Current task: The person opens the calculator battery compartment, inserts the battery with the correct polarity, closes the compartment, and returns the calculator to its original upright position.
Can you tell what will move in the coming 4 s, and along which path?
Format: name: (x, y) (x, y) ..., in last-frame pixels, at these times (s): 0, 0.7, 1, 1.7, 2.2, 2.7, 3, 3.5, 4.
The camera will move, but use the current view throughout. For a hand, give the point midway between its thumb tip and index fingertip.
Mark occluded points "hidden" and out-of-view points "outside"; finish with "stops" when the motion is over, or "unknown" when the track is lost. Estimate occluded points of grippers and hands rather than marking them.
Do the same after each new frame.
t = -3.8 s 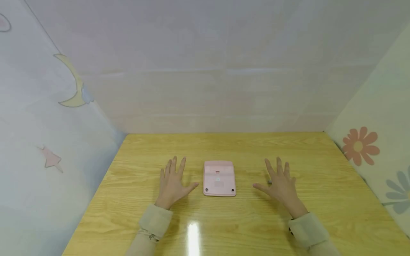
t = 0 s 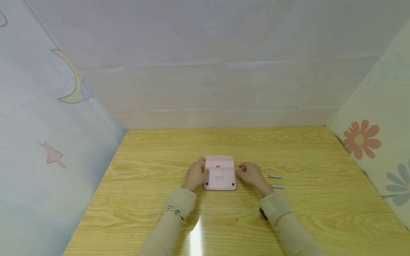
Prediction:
left hand: (210, 165) (210, 175) stops
right hand: (242, 169) (233, 165) (229, 165) (222, 167) (223, 165) stops

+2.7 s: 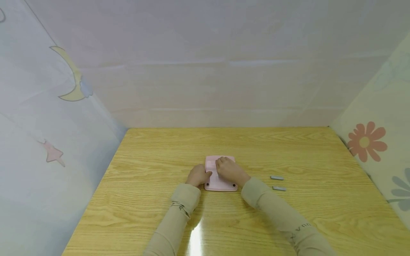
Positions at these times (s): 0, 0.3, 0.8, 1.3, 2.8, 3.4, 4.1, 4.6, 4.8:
pink battery cover: (215, 163) (215, 162) (215, 162) (215, 161) (223, 162) (236, 163) (251, 160) (258, 159) (260, 159)
right hand: (223, 165) (223, 165) (223, 165) (221, 166) (230, 162) (242, 160) (257, 157) (265, 156) (268, 155)

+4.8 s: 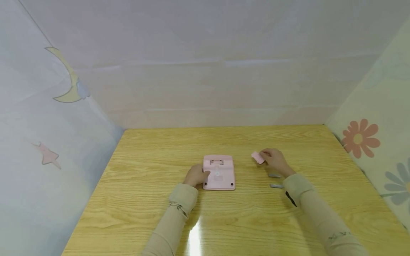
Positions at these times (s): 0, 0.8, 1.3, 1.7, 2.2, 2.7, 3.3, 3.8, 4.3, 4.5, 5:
right hand: (265, 154) (270, 156) (272, 156) (272, 157) (276, 159) (278, 167) (275, 175) (274, 176) (272, 174) (271, 173) (267, 169)

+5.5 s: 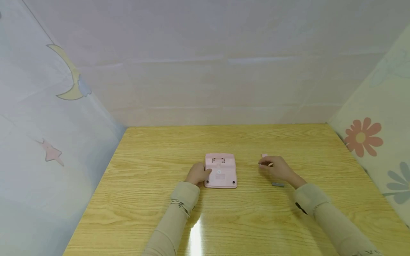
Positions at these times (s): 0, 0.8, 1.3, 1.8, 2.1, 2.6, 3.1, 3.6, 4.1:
gray battery: hidden (253, 163) (244, 161) (234, 159) (230, 159) (226, 159) (225, 158) stops
right hand: (264, 166) (255, 160) (248, 157) (239, 156) (236, 156) (232, 155) (230, 157) stops

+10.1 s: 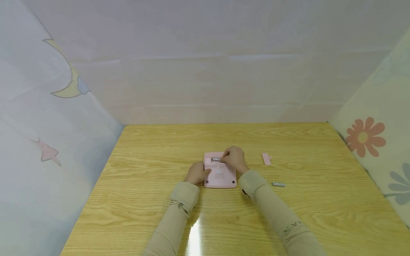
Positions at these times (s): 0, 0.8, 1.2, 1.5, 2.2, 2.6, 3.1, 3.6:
right hand: (226, 160) (226, 157) (226, 159) (226, 159) (226, 159) (229, 158) (234, 158) (240, 164)

